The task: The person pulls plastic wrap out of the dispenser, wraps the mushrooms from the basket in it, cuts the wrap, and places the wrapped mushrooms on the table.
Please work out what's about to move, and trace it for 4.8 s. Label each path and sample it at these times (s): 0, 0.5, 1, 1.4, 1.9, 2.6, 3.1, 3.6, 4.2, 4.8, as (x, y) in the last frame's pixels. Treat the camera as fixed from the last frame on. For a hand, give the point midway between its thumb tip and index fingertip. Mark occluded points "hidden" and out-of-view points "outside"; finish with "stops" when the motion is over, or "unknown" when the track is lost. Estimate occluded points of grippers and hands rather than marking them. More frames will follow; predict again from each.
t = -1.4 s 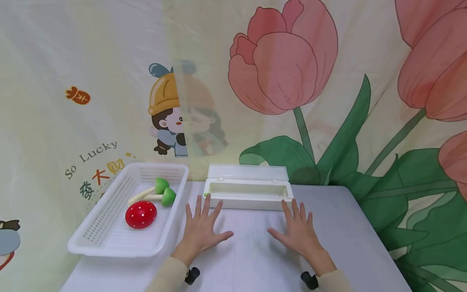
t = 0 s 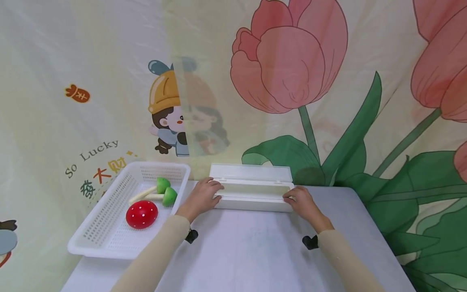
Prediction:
left hand: (220, 194) (220, 195) (218, 197) (216, 198) (216, 194) (215, 187) (218, 182) (217, 187) (214, 189) (213, 181)
right hand: (283, 199) (284, 198) (285, 197) (286, 194) (286, 193) (288, 188) (288, 184) (283, 189) (284, 193) (287, 185)

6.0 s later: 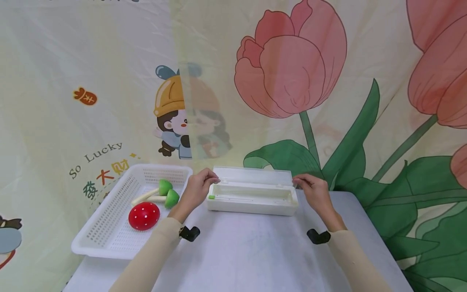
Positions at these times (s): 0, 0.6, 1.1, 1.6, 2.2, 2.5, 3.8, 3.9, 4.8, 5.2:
clear plastic wrap: (255, 185) (257, 179) (258, 178) (257, 177) (257, 178) (257, 188) (253, 234) (253, 236) stops
left hand: (215, 179) (214, 171) (215, 172) (213, 170) (211, 172) (210, 187) (212, 267) (213, 268) (195, 233) (170, 187)
right hand: (294, 180) (299, 172) (301, 173) (304, 170) (305, 173) (306, 189) (290, 262) (288, 260) (281, 263) (281, 262)

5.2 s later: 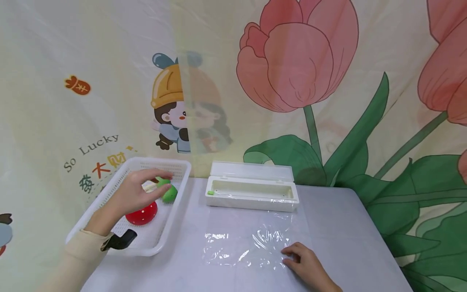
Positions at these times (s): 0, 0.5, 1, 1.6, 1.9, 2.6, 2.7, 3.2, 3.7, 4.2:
green-capped toy mushroom with long stem: (155, 186) (155, 186) (155, 186) (155, 184) (155, 184) (149, 180) (147, 179) (150, 171) (184, 180) (221, 202)
left hand: (168, 183) (143, 166) (138, 183) (138, 190) (134, 194) (126, 190) (124, 191) (127, 184) (157, 190) (192, 210)

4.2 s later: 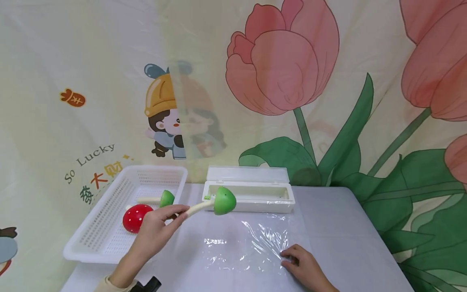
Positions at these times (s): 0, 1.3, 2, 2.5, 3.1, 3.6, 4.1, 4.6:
green-capped toy mushroom with long stem: (211, 204) (253, 245) (253, 245) (252, 242) (249, 239) (246, 240) stops
left hand: (187, 214) (232, 249) (233, 250) (233, 250) (231, 247) (212, 263) (201, 271) (207, 250)
right hand: (279, 261) (288, 273) (284, 251) (270, 233) (258, 235) (256, 235) stops

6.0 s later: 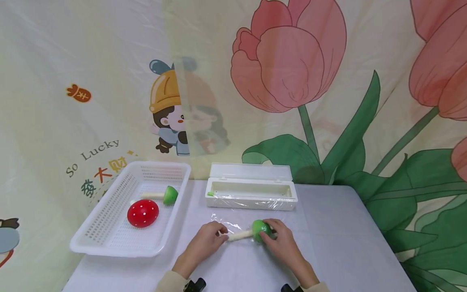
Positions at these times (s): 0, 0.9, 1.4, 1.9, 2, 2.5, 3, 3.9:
clear plastic wrap: (248, 223) (250, 222) (251, 222) (252, 221) (251, 221) (252, 219) (250, 215) (249, 211)
green-capped toy mushroom with long stem: (250, 233) (254, 233) (256, 234) (258, 234) (257, 234) (257, 231) (256, 224) (253, 217)
left hand: (225, 237) (236, 242) (240, 242) (240, 240) (240, 240) (242, 238) (240, 232) (237, 227)
right hand: (260, 229) (263, 227) (266, 225) (270, 225) (269, 226) (270, 226) (265, 220) (258, 210)

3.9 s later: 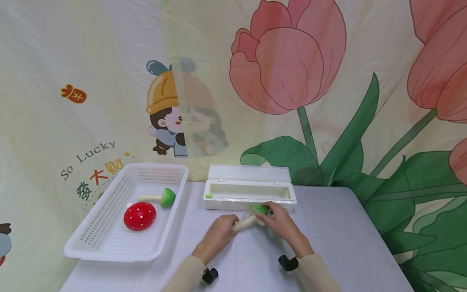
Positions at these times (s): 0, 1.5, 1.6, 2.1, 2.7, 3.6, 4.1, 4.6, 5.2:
clear plastic wrap: (247, 213) (245, 217) (246, 217) (245, 218) (245, 216) (244, 215) (243, 217) (238, 219) (238, 219)
green-capped toy mushroom with long stem: (252, 219) (251, 224) (251, 225) (250, 226) (249, 223) (248, 223) (250, 225) (244, 227) (244, 227)
left hand: (235, 229) (228, 236) (228, 240) (225, 246) (233, 234) (231, 235) (217, 214) (207, 196) (209, 196)
right hand: (256, 212) (260, 217) (260, 217) (259, 218) (257, 215) (256, 214) (259, 212) (247, 199) (216, 195)

